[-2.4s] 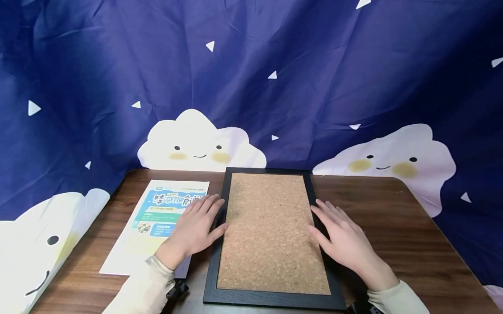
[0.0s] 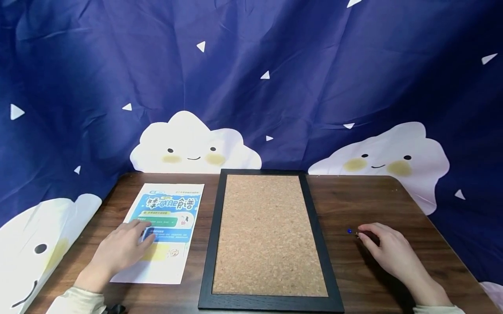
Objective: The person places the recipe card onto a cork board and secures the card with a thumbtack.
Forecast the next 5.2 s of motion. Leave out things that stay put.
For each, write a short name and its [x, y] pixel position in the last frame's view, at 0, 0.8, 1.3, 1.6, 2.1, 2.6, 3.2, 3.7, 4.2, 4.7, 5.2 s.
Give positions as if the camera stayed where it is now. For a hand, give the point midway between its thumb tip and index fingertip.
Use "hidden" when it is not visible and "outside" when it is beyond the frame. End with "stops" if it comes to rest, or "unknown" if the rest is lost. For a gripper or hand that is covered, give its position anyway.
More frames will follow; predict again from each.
colorful printed recipe sheet: [160, 229] [160, 229] [157, 229] [157, 228] [157, 228] [156, 229] [157, 226] [161, 218] [180, 217] [198, 213] [223, 213]
red thumbtack: hidden hidden hidden hidden hidden [358, 231] [357, 234] [353, 235] [352, 229] [351, 229] [347, 225]
left hand: [160, 232] [144, 229] [142, 229] [140, 228] [132, 224] [127, 221] [123, 217] [129, 215] [152, 212] [170, 210] [194, 212]
right hand: [364, 233] [364, 238] [362, 238] [365, 236] [369, 236] [365, 234] [360, 240] [358, 239] [359, 232] [357, 232] [354, 226]

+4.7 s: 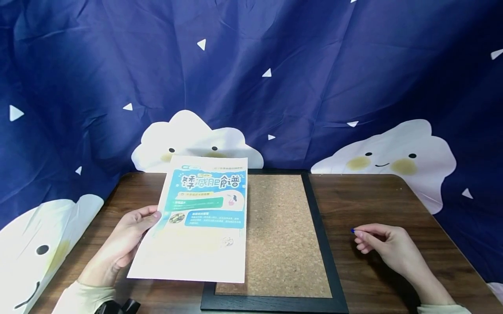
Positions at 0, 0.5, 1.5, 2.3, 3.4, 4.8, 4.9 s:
colorful printed recipe sheet: [200, 214] [225, 214] [264, 221] [270, 225] stops
red thumbtack: [354, 229] [351, 225] [332, 220] [322, 221] [309, 211] [272, 195] [268, 195]
left hand: [171, 210] [196, 212] [236, 217] [244, 220] [246, 223] stops
right hand: [361, 232] [358, 226] [339, 221] [330, 223] [314, 217] [278, 197] [274, 196]

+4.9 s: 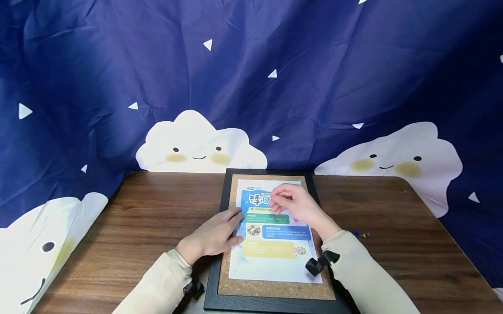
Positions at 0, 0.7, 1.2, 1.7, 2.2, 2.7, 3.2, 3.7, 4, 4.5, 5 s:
red thumbtack: [272, 195] [260, 190] [254, 187] [249, 184] [246, 183] [241, 182] stops
right hand: [278, 197] [266, 192] [259, 190] [255, 186] [252, 185] [247, 183] stops

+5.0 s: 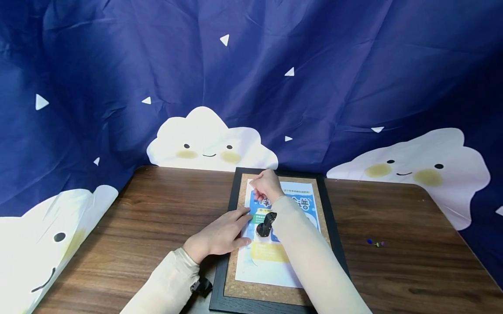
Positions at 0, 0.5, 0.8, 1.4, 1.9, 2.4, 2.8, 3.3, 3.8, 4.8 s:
right hand: [257, 183] [262, 186] [265, 193] [283, 209] [308, 225] [333, 236] [351, 242] [373, 246] [392, 245] [389, 246]

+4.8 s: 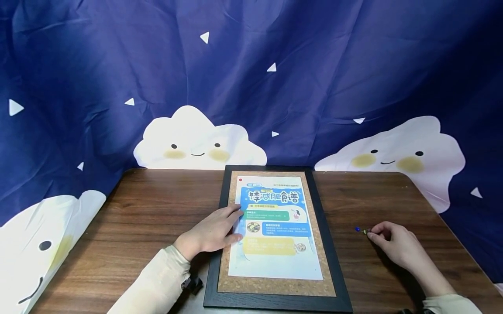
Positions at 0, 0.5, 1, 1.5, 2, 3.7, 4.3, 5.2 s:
purple thumbtack: [369, 231] [366, 230] [363, 229] [365, 228] [365, 228] [337, 221] [329, 218] [317, 211]
right hand: [375, 232] [371, 232] [369, 231] [370, 231] [372, 233] [345, 225] [336, 221] [325, 213]

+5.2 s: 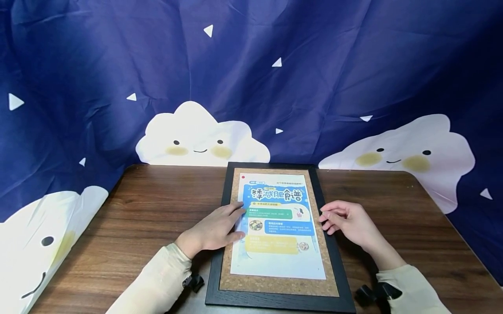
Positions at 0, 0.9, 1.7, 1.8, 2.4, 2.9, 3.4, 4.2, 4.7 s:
purple thumbtack: [321, 210] [313, 205] [307, 200] [306, 199] [306, 195] [305, 188] [303, 184] [300, 180] [299, 178]
right hand: [328, 212] [320, 207] [312, 202] [312, 201] [311, 198] [310, 191] [309, 187] [306, 182] [306, 180]

